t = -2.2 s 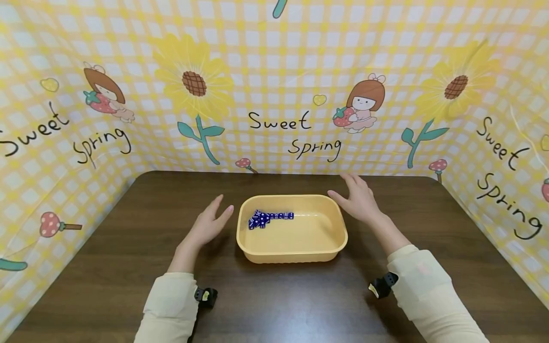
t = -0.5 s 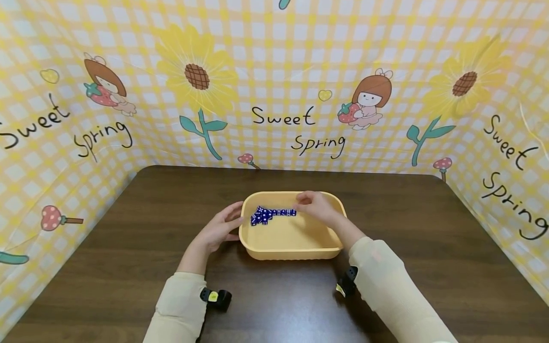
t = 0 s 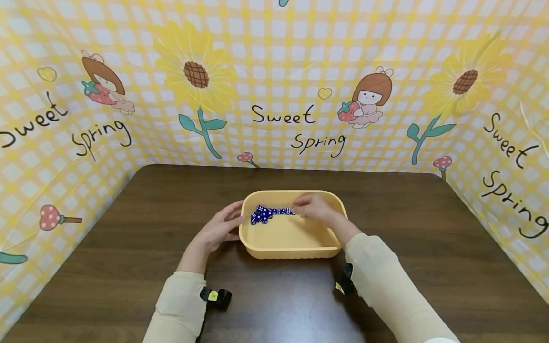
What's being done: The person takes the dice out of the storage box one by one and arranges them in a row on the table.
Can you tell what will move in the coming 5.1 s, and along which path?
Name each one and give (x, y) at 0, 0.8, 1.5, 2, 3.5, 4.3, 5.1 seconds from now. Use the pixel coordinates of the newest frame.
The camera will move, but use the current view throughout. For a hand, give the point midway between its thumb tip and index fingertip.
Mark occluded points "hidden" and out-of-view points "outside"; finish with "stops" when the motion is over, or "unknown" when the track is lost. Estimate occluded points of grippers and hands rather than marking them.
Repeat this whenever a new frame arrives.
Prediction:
blue die with white pips: (293, 212) (293, 211) (294, 210) (295, 202) (357, 203) (353, 223) (353, 226)
right hand: (283, 206) (283, 213) (284, 213) (286, 203) (346, 204) (341, 224) (340, 227)

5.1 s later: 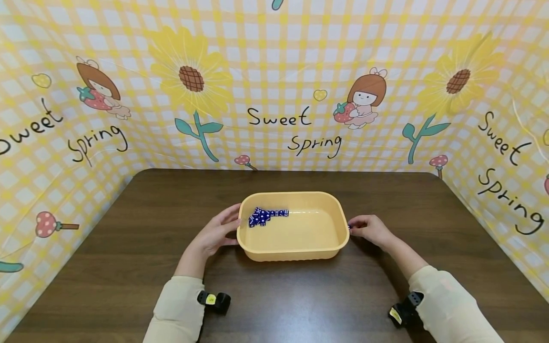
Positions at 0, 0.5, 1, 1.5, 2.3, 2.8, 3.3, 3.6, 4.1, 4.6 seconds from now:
right hand: (338, 227) (340, 225) (347, 212) (340, 189) (298, 192) (282, 202) (277, 209) (276, 212) (277, 216) (276, 217)

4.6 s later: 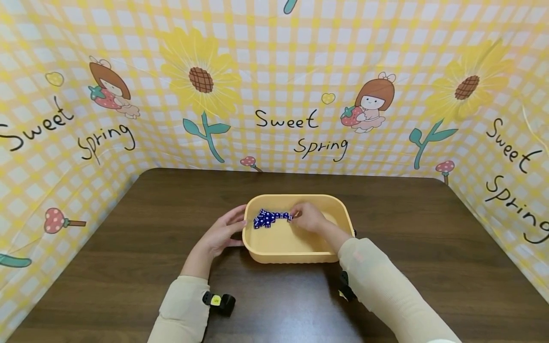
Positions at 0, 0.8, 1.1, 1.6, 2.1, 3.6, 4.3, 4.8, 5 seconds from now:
blue die with white pips: (290, 217) (297, 207) (307, 202) (330, 193) (358, 200) (359, 231) stops
right hand: (282, 219) (287, 208) (297, 202) (320, 193) (348, 201) (350, 229) (348, 231) (351, 229) (353, 222)

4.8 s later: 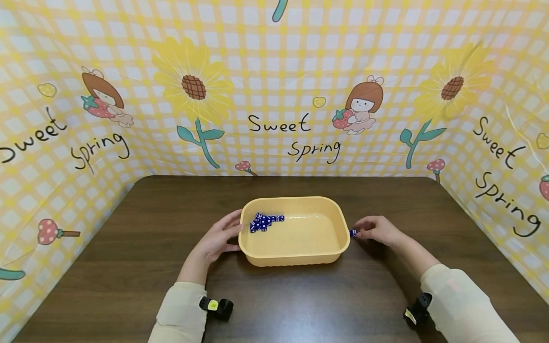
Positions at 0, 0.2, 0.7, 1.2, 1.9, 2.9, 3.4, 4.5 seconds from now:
right hand: (346, 229) (348, 222) (336, 197) (314, 188) (286, 199) (272, 215) (272, 218) (272, 223)

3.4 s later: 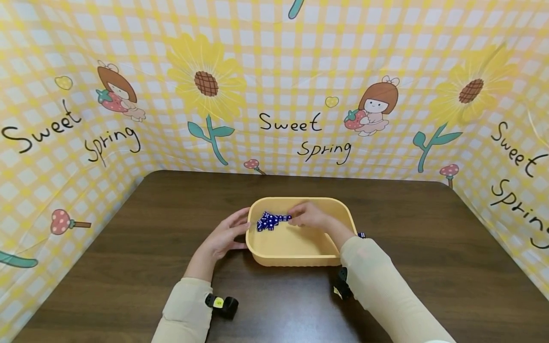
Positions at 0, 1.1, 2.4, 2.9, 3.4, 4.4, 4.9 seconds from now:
blue die with white pips: (289, 218) (290, 220) (316, 194) (342, 191) (363, 203) (369, 232) (367, 234)
right hand: (279, 218) (280, 223) (307, 193) (331, 190) (352, 202) (358, 230) (357, 232)

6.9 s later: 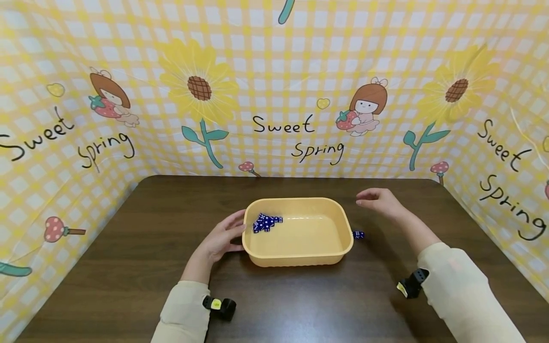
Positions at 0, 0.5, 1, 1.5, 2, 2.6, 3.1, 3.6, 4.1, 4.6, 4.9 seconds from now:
right hand: (346, 199) (325, 183) (298, 185) (278, 194) (263, 209) (259, 222) (258, 226) (258, 227) (258, 228) (259, 233) (259, 234)

